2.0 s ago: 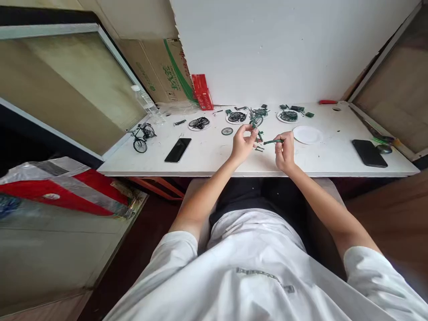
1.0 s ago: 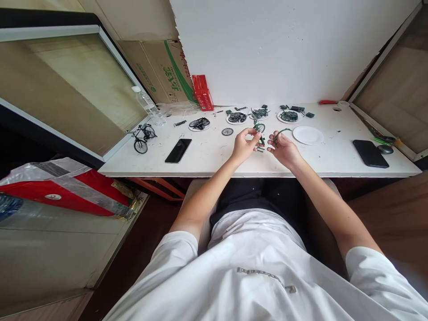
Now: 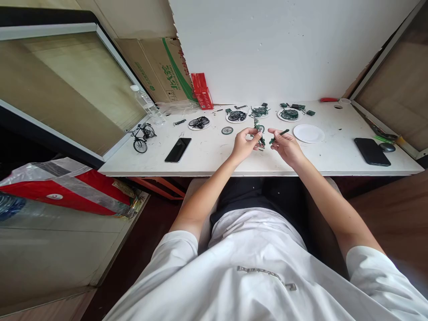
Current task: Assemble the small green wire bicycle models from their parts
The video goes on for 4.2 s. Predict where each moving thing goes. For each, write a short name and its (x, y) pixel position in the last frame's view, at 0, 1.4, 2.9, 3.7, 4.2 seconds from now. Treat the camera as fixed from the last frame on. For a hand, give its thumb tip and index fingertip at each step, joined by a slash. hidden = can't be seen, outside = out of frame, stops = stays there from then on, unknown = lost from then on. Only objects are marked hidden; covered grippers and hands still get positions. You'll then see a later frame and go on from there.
green wire bicycle model: (258, 129) (260, 132) (265, 133) (267, 132) (265, 128)
green model bicycle fender: (278, 136) (271, 140) stops
left hand: (263, 132)/(259, 133) (265, 133)/(261, 135) (268, 135)/(264, 137) (269, 137)/(264, 138) (271, 136)/(263, 136)
right hand: (274, 132)/(271, 134) (267, 140)/(266, 137) (268, 142)/(265, 141) (270, 139)/(271, 139) (268, 142)/(269, 141)

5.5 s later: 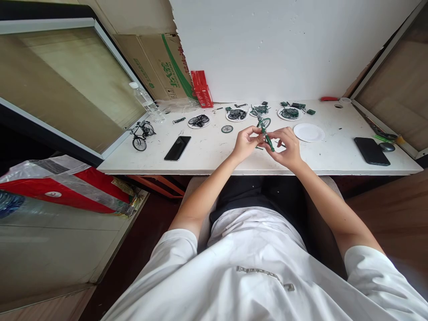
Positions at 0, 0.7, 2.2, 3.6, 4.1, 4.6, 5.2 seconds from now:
green wire bicycle model: (262, 126) (265, 125) (251, 130) (256, 132) (258, 133) stops
small thin screwdriver: hidden hidden (283, 143) (284, 137) (273, 138) stops
left hand: (270, 134)/(262, 134) (267, 136)/(264, 131) (253, 134)/(250, 133) (256, 137)/(254, 136) (257, 138)/(255, 138) stops
right hand: (263, 145)/(265, 137) (265, 144)/(263, 134) (284, 143)/(283, 144) (286, 138)/(282, 138) (272, 138)/(269, 138) (266, 138)/(266, 137) (266, 140)/(264, 138)

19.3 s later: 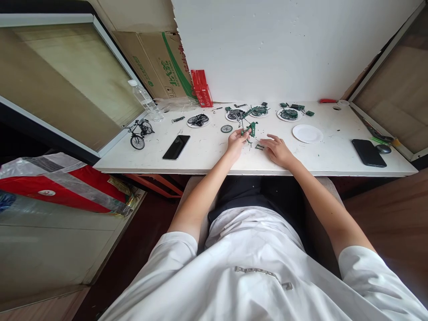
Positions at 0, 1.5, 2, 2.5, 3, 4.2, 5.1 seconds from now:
green wire bicycle model: (245, 123) (245, 124) (246, 124) (251, 125) (254, 127) stops
green model bicycle fender: (253, 128) (255, 129) (256, 129) (260, 131) (263, 134) stops
left hand: (251, 132)/(245, 132) (253, 136)/(248, 130) (254, 136)/(249, 130) (258, 138)/(252, 132) (261, 141)/(255, 134) stops

